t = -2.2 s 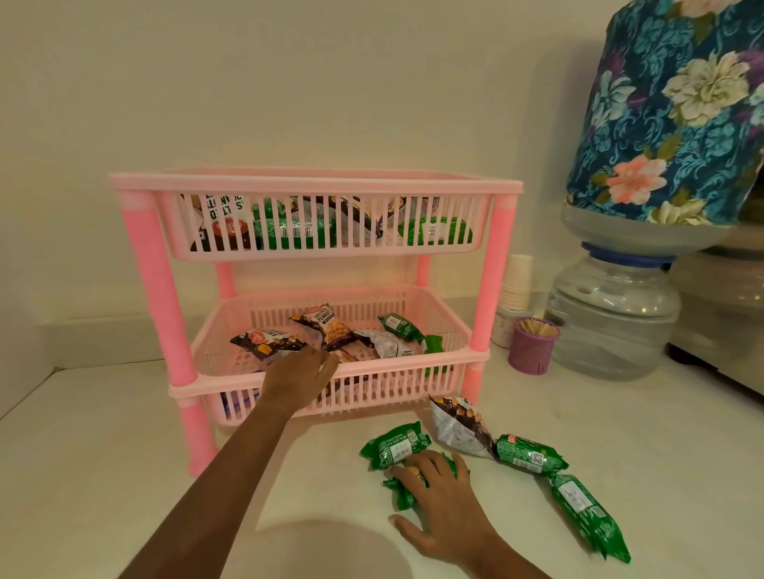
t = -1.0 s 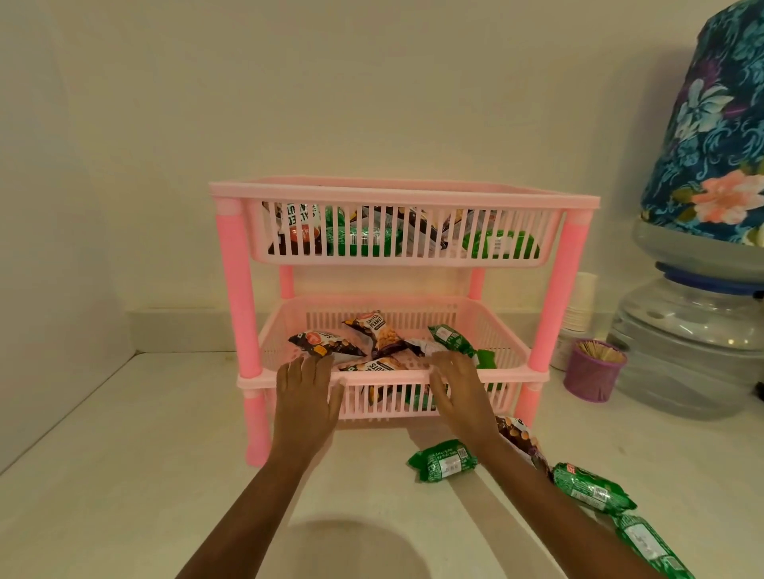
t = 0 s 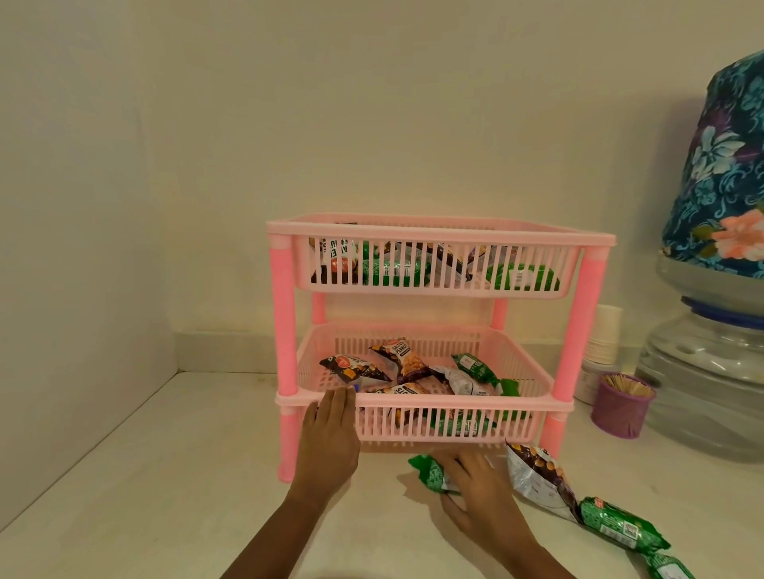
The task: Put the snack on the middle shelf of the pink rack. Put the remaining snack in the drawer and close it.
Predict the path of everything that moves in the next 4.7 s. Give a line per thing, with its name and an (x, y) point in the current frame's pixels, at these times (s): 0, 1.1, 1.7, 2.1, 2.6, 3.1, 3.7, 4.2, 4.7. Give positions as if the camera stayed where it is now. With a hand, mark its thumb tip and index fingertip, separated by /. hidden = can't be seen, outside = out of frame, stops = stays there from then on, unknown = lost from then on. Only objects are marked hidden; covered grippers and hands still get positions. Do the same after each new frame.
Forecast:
green snack packet: (439, 474) (320, 371) (327, 368) stops
left hand: (343, 464)/(344, 416) (323, 439)/(319, 387) (341, 479)/(325, 417) (450, 542)/(418, 498) outside outside outside outside outside
right hand: (443, 528)/(431, 472) (332, 369)/(327, 363) (396, 460)/(388, 430) outside/(454, 558) outside outside outside outside outside

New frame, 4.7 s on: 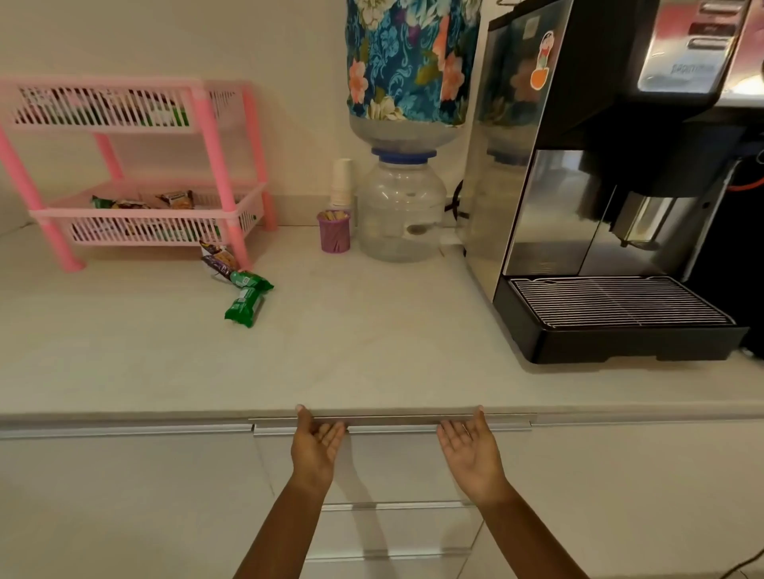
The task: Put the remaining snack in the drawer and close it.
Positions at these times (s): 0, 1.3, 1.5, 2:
white drawer with metal handle: (393, 454) outside outside outside
left hand: (306, 406)/(331, 409) outside outside (273, 504)/(278, 478)
right hand: (474, 408)/(455, 408) outside outside (403, 487)/(420, 530)

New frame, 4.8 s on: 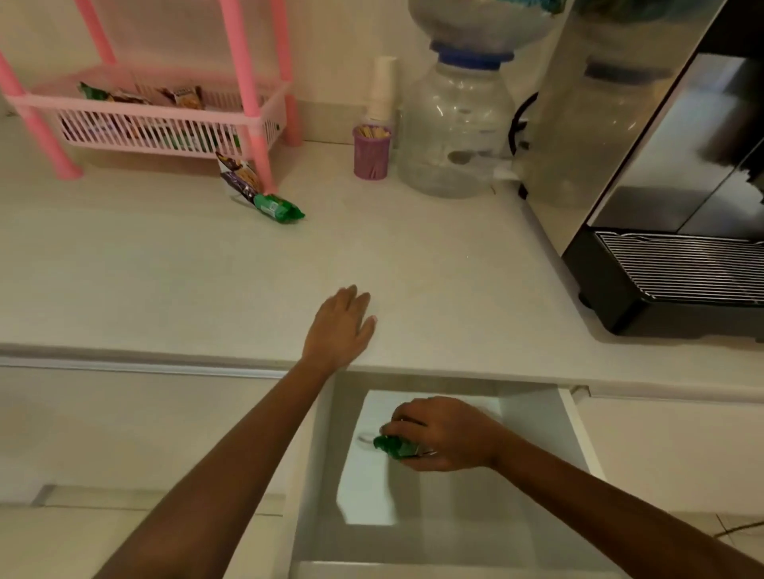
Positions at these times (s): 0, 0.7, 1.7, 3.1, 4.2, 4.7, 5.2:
green snack packet: (401, 445) (445, 430) hidden hidden (458, 431) stops
green snack packet: (278, 209) (278, 209) (278, 209) (332, 261) (382, 456) (410, 443) (410, 443)
left hand: (371, 315)/(363, 290) (367, 315)/(362, 293) (332, 293)/(331, 273) (339, 263)/(331, 254) (342, 328)/(347, 311) (340, 329)/(347, 311) (311, 270)/(313, 259)
right hand: (402, 454)/(386, 427) (445, 426)/(439, 418) (340, 293)/(350, 267) (335, 284)/(344, 243) (392, 447)/(373, 433) (357, 403)/(358, 412) (335, 284)/(343, 261)

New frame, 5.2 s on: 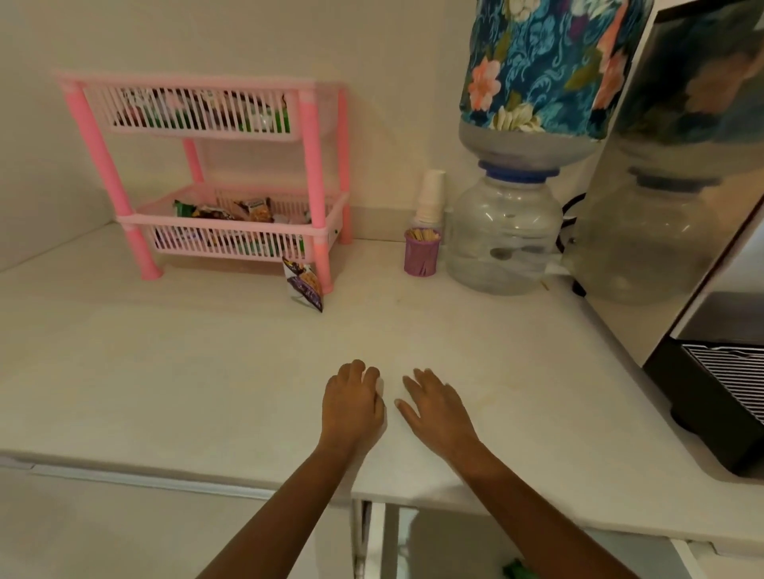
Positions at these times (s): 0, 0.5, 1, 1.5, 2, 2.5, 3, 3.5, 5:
dark salted peanut packet: (303, 283) (302, 279) (305, 286) (381, 338) (538, 449) outside outside outside outside
white drawer with metal handle: (525, 553) (525, 553) (525, 553) (525, 553) (525, 553) (525, 553) (525, 553) (525, 553) outside
left hand: (377, 384)/(377, 369) (315, 296)/(292, 263) (295, 289)/(293, 292) (355, 346)/(359, 351) (514, 459)/(519, 455) (453, 445)/(433, 429) (448, 448)/(434, 431) outside/(456, 487) outside
right hand: (399, 397)/(405, 370) (398, 369)/(400, 386) (397, 369)/(402, 397) (435, 366)/(453, 346) (506, 435)/(504, 417) outside/(524, 570) outside outside outside

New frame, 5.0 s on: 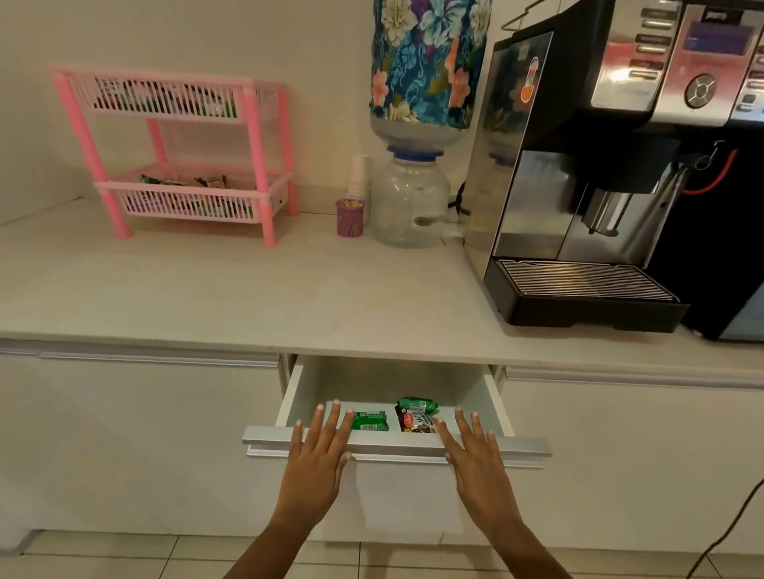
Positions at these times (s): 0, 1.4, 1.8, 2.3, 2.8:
white drawer with metal handle: (396, 473) (395, 396) (392, 388) stops
left hand: (345, 436)/(343, 394) (354, 399)/(354, 370) (341, 381)/(350, 364) (335, 374)/(348, 354) (342, 372)/(345, 357)
right hand: (455, 451)/(439, 410) (412, 373)/(423, 347) (418, 392)/(431, 367) (418, 385)/(431, 364) (403, 349)/(406, 364)

